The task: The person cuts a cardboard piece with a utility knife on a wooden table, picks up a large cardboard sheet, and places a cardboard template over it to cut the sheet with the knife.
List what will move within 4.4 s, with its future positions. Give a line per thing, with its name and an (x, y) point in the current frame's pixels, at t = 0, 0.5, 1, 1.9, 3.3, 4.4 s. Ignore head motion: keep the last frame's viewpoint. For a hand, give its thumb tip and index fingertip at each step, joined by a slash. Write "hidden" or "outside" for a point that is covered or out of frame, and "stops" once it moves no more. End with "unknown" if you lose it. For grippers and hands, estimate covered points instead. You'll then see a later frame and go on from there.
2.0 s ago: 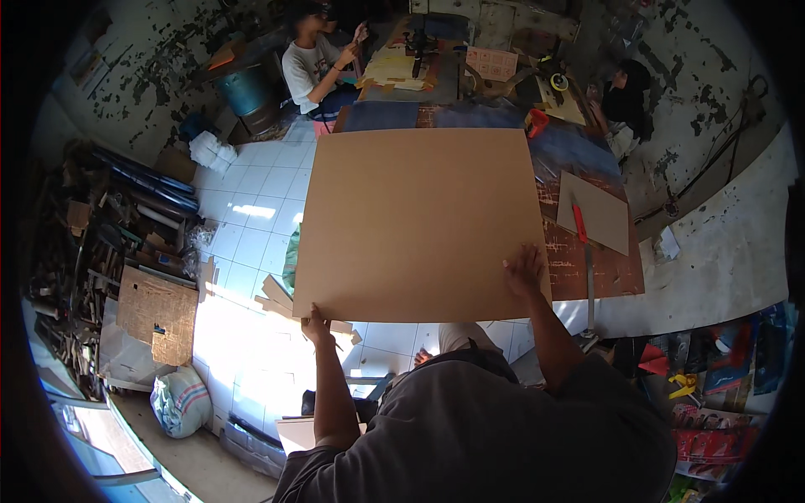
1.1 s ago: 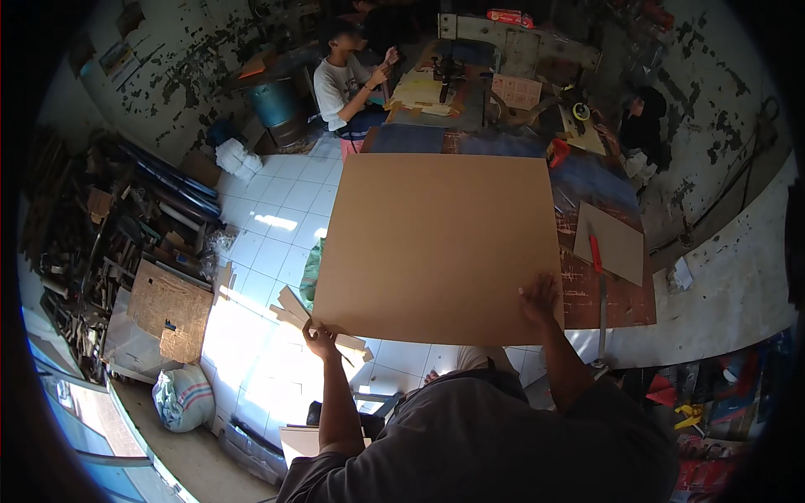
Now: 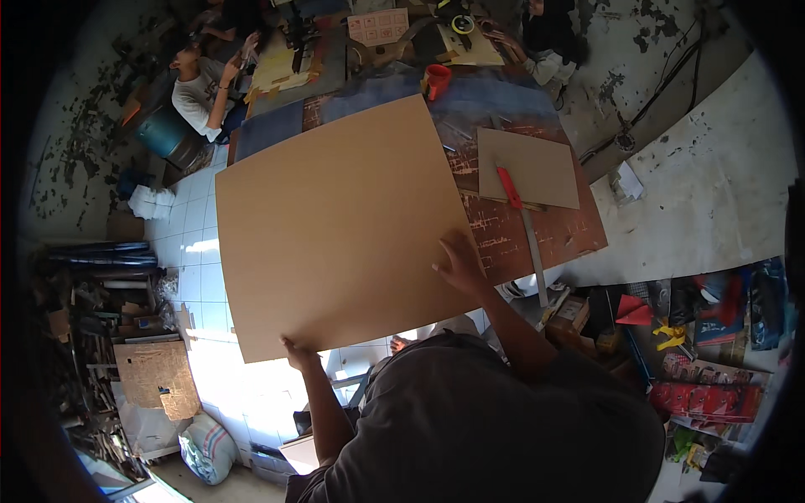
small gray cardboard template: (528, 169) (528, 169) (528, 169) (527, 172) (507, 173) (416, 281)
red utility knife: (508, 186) (505, 180) (477, 160) (459, 159) stops
left hand: (280, 337)/(289, 332) (288, 346)/(296, 341) (315, 347)/(317, 346) (300, 342)/(308, 342) (332, 330)/(338, 336) (386, 339)/(368, 307)
right hand: (439, 262)/(447, 236) (504, 187)/(517, 175) (473, 169)/(482, 162) (566, 188)/(585, 174) (578, 180)/(571, 176) (486, 314)/(476, 284)

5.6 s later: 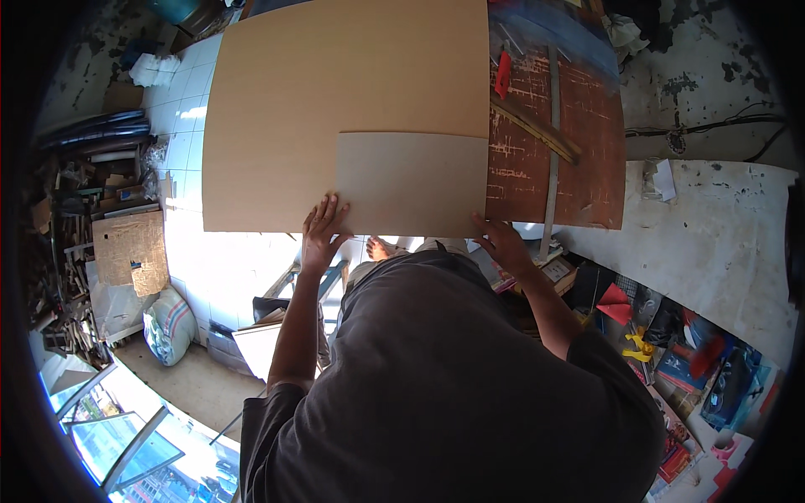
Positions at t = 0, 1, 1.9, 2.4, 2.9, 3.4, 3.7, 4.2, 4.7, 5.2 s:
left hand: (350, 236)/(347, 205) (340, 238)/(337, 207) (337, 235)/(336, 209) (336, 234)/(337, 209) (338, 234)/(339, 208) (343, 234)/(340, 206) (342, 233)/(339, 206) (341, 233)/(340, 208) (344, 225)/(338, 212) (393, 174)/(360, 154)
right hand: (475, 240)/(475, 212) (467, 251)/(464, 222) (465, 250)/(464, 222) (467, 250)/(465, 220) (469, 249)/(468, 220) (471, 245)/(472, 218) (472, 245)/(473, 219) (470, 246)/(474, 219) (473, 237)/(475, 216) (510, 90)/(518, 82)

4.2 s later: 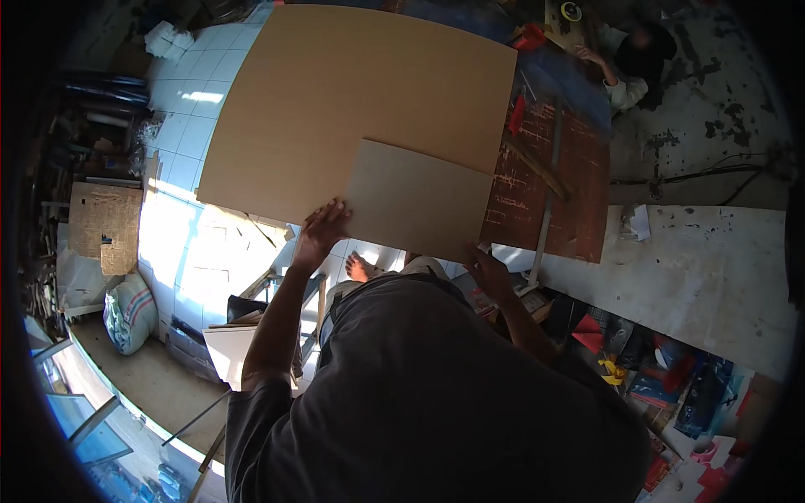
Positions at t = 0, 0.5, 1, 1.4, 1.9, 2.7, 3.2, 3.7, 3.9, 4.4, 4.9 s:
red utility knife: (517, 113) (517, 113) (517, 113) (513, 115) (522, 135) (379, 139) (380, 142) (409, 148) (423, 152) (462, 164) (497, 178)
left hand: (344, 238)/(349, 213) (351, 229)/(347, 216) (408, 188)/(380, 163) (431, 195)/(381, 163) (436, 197)/(379, 159) (440, 193)/(383, 158) unknown
right hand: (465, 266)/(471, 242) (472, 257)/(475, 239) (519, 130)/(526, 124) (504, 109)/(521, 109) (515, 123)/(516, 119) (377, 141)/(391, 139) (379, 146)/(393, 142) (406, 155)/(420, 150) (423, 159)/(436, 154) (462, 172)/(472, 166) (493, 185)/(503, 179)

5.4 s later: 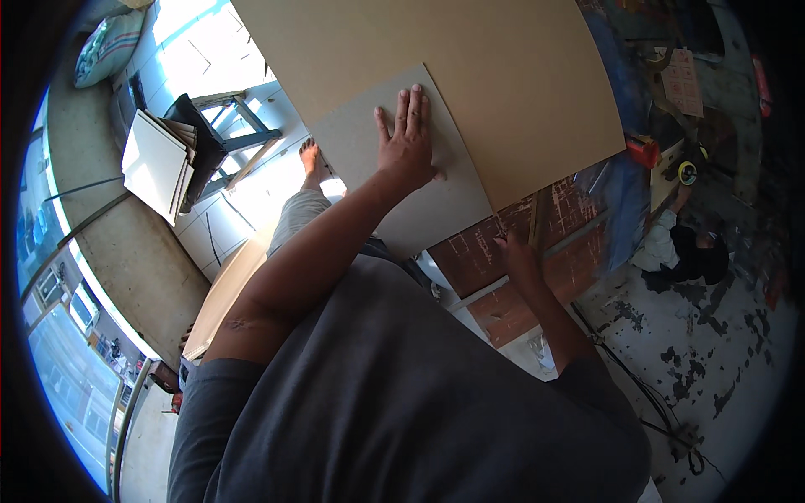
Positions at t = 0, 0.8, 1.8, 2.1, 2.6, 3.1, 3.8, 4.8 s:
large brown cardboard sheet: (436, 60) (436, 60) (436, 60) (436, 60) (436, 60) (432, 54) (442, 83) (448, 95)
small gray cardboard template: (404, 160) hidden hidden hidden (403, 162) (409, 158) (421, 190) (371, 114)
red utility knife: (503, 233) (439, 84) (485, 183) (500, 218) (513, 236) (486, 233) (500, 250) (452, 183)
right hand: (498, 238)/(508, 238) (434, 86)/(449, 95) (477, 185)/(490, 191) (491, 221)/(503, 223) (506, 236)/(510, 242) (466, 219)/(476, 221) (484, 238)/(506, 235) (433, 180)/(439, 184)

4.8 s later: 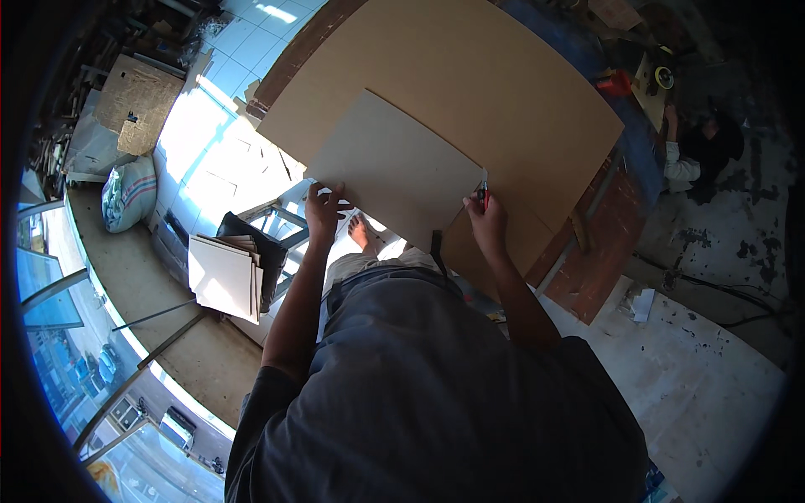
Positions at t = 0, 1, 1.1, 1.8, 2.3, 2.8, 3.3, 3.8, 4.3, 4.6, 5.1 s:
small gray cardboard template: (395, 169) (380, 157) (381, 155) (373, 152) stops
red utility knife: (483, 195) (479, 157) (478, 155) (467, 146) (473, 145) (476, 143) (477, 144) (487, 136) (468, 140) stops
left hand: (340, 185)/(333, 186) (362, 198)/(360, 212) (362, 197)/(360, 211) (347, 188)/(346, 200) (334, 173)/(296, 162) (334, 169)/(296, 160) (333, 174)/(299, 161) stops
right hand: (467, 200)/(474, 201) (464, 166)/(474, 158) (465, 165)/(474, 156) (457, 157)/(466, 150) (458, 154)/(467, 147) (463, 153)/(470, 147) (462, 154)/(469, 147) (473, 142)/(479, 139) (456, 147)/(464, 144) stops

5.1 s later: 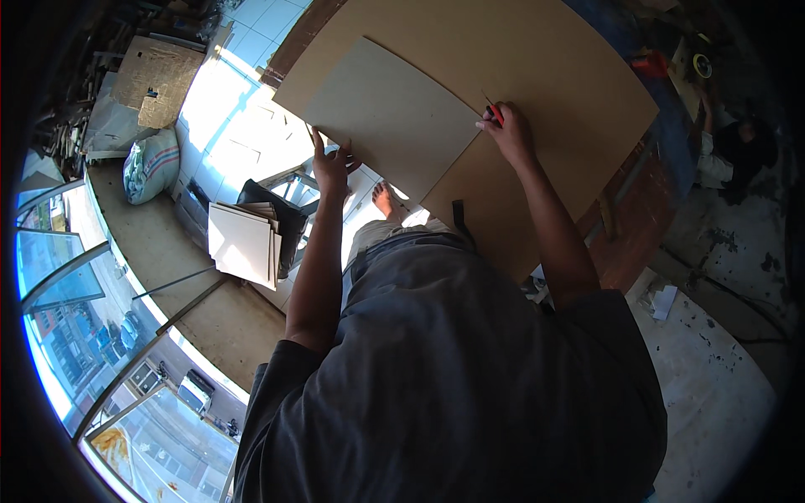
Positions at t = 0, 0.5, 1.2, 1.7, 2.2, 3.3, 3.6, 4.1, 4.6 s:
red utility knife: (494, 112) (496, 112) (496, 111) (493, 110) (505, 128) (493, 143) (499, 143) (499, 147) (485, 148)
left hand: (347, 143)/(313, 131) (354, 146)/(319, 133) (411, 188)/(412, 203) (411, 189)/(410, 202) (408, 188)/(409, 202) (329, 123)/(302, 122) (327, 121)/(307, 113) (324, 117)/(303, 106) (415, 106)/(371, 61)
right hand: (480, 123)/(492, 117) (481, 118)/(493, 116) (479, 115)/(490, 113) (478, 116)/(489, 113) (495, 129)/(499, 118) (487, 142)/(490, 122) (491, 141)/(494, 124) (492, 145)/(494, 127) (483, 148)/(485, 129)

